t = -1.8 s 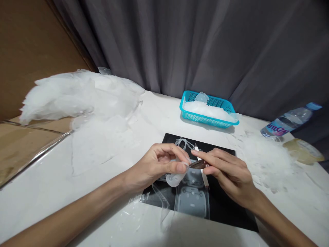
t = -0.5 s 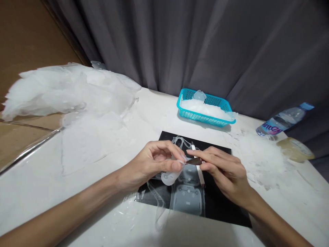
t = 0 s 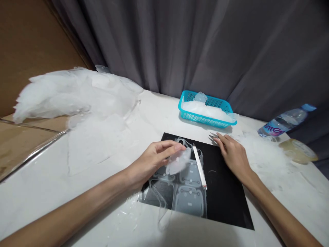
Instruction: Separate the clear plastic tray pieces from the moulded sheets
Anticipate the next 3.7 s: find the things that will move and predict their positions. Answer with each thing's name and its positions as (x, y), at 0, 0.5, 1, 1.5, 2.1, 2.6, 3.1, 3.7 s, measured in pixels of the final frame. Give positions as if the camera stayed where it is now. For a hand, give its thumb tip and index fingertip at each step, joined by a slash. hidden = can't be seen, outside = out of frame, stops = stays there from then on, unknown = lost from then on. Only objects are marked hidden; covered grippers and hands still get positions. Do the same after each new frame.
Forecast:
clear plastic tray piece: (178, 161) (180, 159) (183, 157) (184, 157) (184, 160) (185, 163) (186, 164) (183, 165)
left hand: (186, 146)/(185, 151) (188, 156)/(168, 151) (187, 160)/(184, 158) (188, 162)/(186, 160) (187, 164)/(188, 162) (188, 168)/(192, 168) (189, 170)/(191, 172) (188, 169)/(190, 164)
right hand: (216, 137)/(215, 134) (211, 140)/(211, 135) (199, 165)/(194, 165) (201, 165)/(195, 163) (202, 168)/(195, 163) (202, 169)/(196, 166) (203, 166)/(197, 168) (201, 165)/(197, 167)

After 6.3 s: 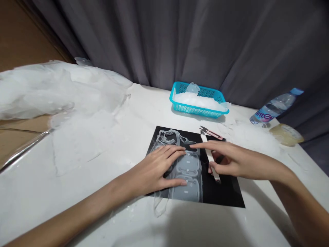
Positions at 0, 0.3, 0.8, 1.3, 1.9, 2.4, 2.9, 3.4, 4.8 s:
white flat craft knife: (211, 158) (218, 167) (232, 180) (223, 184) (226, 195) (219, 197) (218, 202) (240, 147) (216, 181)
clear plastic tray piece: (189, 163) (189, 163) (189, 163) (189, 163) (189, 163) (189, 163) (189, 162) (202, 137) (184, 156)
left hand: (188, 187)/(189, 154) (187, 183)/(190, 148) (188, 184)/(192, 153) (189, 186)/(194, 154) (189, 187)/(194, 155) (189, 187)/(194, 154) (190, 188)/(190, 147) (189, 189)/(185, 140) (187, 158)/(189, 158)
right hand: (210, 165)/(192, 148) (210, 165)/(211, 163) (202, 173)/(198, 176) (195, 179)/(195, 181) (201, 180)/(199, 186) (193, 178)/(188, 168) (192, 179)/(186, 174) (218, 130)/(213, 131) (197, 157)/(195, 157)

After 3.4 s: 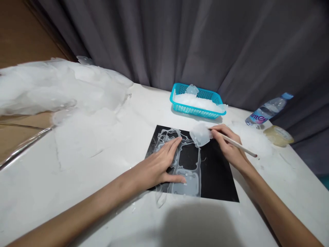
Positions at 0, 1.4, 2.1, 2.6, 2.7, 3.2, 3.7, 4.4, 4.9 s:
white flat craft knife: (234, 143) (212, 174) (211, 173) (206, 188) (209, 188) (217, 172) (218, 177) (229, 143) (217, 122)
clear plastic tray piece: (200, 134) (183, 151) (178, 151) (173, 151) (160, 135) (173, 150) (178, 156) (197, 129) hidden
clear moulded plastic sheet: (176, 168) (176, 167) (177, 168) (175, 166) (171, 162) (176, 166) (176, 172) (176, 172) (172, 164)
left hand: (187, 182)/(184, 138) (186, 153)/(187, 154) (188, 152)/(175, 149) (179, 138)/(177, 141) (170, 128)/(166, 132) (182, 137)/(180, 144) (185, 138)/(186, 146) (176, 139)/(175, 141) (163, 160)/(167, 149)
right hand: (215, 129)/(211, 130) (195, 154)/(193, 154) (193, 154)/(189, 152) (195, 156)/(192, 162) (198, 154)/(196, 160) (201, 150)/(195, 147) (199, 153)/(190, 153) (210, 122)/(209, 128) (199, 114)/(195, 118)

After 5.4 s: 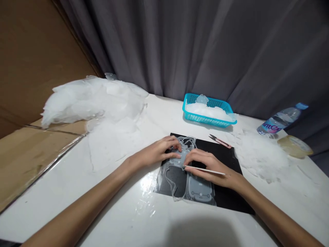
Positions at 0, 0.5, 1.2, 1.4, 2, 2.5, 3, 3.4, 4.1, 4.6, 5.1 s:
white flat craft knife: (206, 170) (205, 174) (206, 185) (205, 187) (209, 180) (203, 181) (209, 183) (211, 189) (209, 185) (209, 174) (207, 173)
clear plastic tray piece: (178, 157) (178, 157) (180, 157) (180, 156) (180, 157) (179, 156) (180, 157) (180, 156) (183, 148) (189, 145) (187, 146)
clear moulded plastic sheet: (188, 174) (187, 175) (187, 177) (187, 177) (188, 176) (187, 176) (187, 176) (188, 177) (188, 172) (191, 167) (191, 168)
left hand: (181, 156)/(182, 153) (177, 166)/(184, 154) (177, 166)/(184, 155) (177, 166)/(184, 154) (177, 165)/(184, 154) (177, 166)/(184, 155) (177, 166)/(184, 156) (177, 166)/(184, 155) (181, 152)/(172, 162) (192, 151)/(186, 159) (192, 153)/(185, 159)
right hand: (188, 169)/(186, 168) (187, 172)/(183, 171) (187, 171)/(185, 174) (184, 170)/(183, 173) (189, 172)/(186, 173) (184, 172)/(182, 172) (188, 171)/(187, 173) (187, 170)/(186, 173) (190, 164)/(184, 160) (191, 158)/(188, 158) (190, 159)/(187, 158)

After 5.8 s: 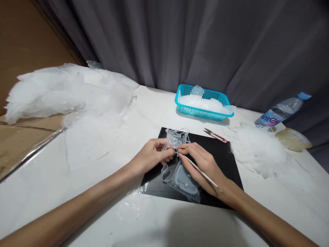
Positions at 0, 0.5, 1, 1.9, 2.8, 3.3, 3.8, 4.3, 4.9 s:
white flat craft knife: (202, 174) (212, 156) (215, 146) (194, 166) (198, 163) (200, 164) (193, 169) (194, 161) (181, 167)
clear plastic tray piece: (175, 141) (180, 138) (183, 135) (169, 146) (170, 149) (170, 152) (171, 154) (173, 150) (171, 146)
clear moulded plastic sheet: (179, 167) (179, 163) (181, 158) (179, 161) (180, 165) (181, 166) (180, 167) (180, 162) (179, 152)
left hand: (177, 153)/(173, 155) (173, 152)/(166, 157) (173, 153)/(165, 157) (179, 143)/(178, 145) (181, 146)/(178, 151) (183, 148)/(181, 153) (181, 146)/(176, 153) (180, 154)/(177, 152) (178, 133)/(178, 146)
right hand: (181, 157)/(177, 157) (194, 140)/(191, 140) (195, 134)/(193, 135) (184, 147)/(183, 146) (187, 149)/(184, 149) (183, 151)/(185, 154) (186, 153)/(187, 159) (187, 147)/(187, 152) (173, 153)/(175, 139)

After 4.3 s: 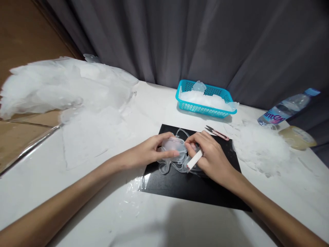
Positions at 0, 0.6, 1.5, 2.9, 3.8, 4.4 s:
white flat craft knife: (195, 159) (182, 166) (190, 187) (191, 160) (181, 167) hidden
clear plastic tray piece: (173, 148) (171, 143) (166, 141) (159, 148) (166, 142) (160, 147)
clear moulded plastic sheet: (181, 160) (180, 150) (180, 153) (182, 151) (185, 143) (193, 144)
left hand: (181, 152)/(178, 149) (178, 130)/(179, 143) (171, 131)/(164, 138) (157, 160)/(162, 154) (175, 153)/(171, 149) (167, 163)/(168, 156)
right hand: (188, 145)/(188, 150) (173, 151)/(176, 137) (184, 174)/(193, 177) (189, 151)/(191, 156) (177, 157)/(178, 156) (200, 135)/(204, 139)

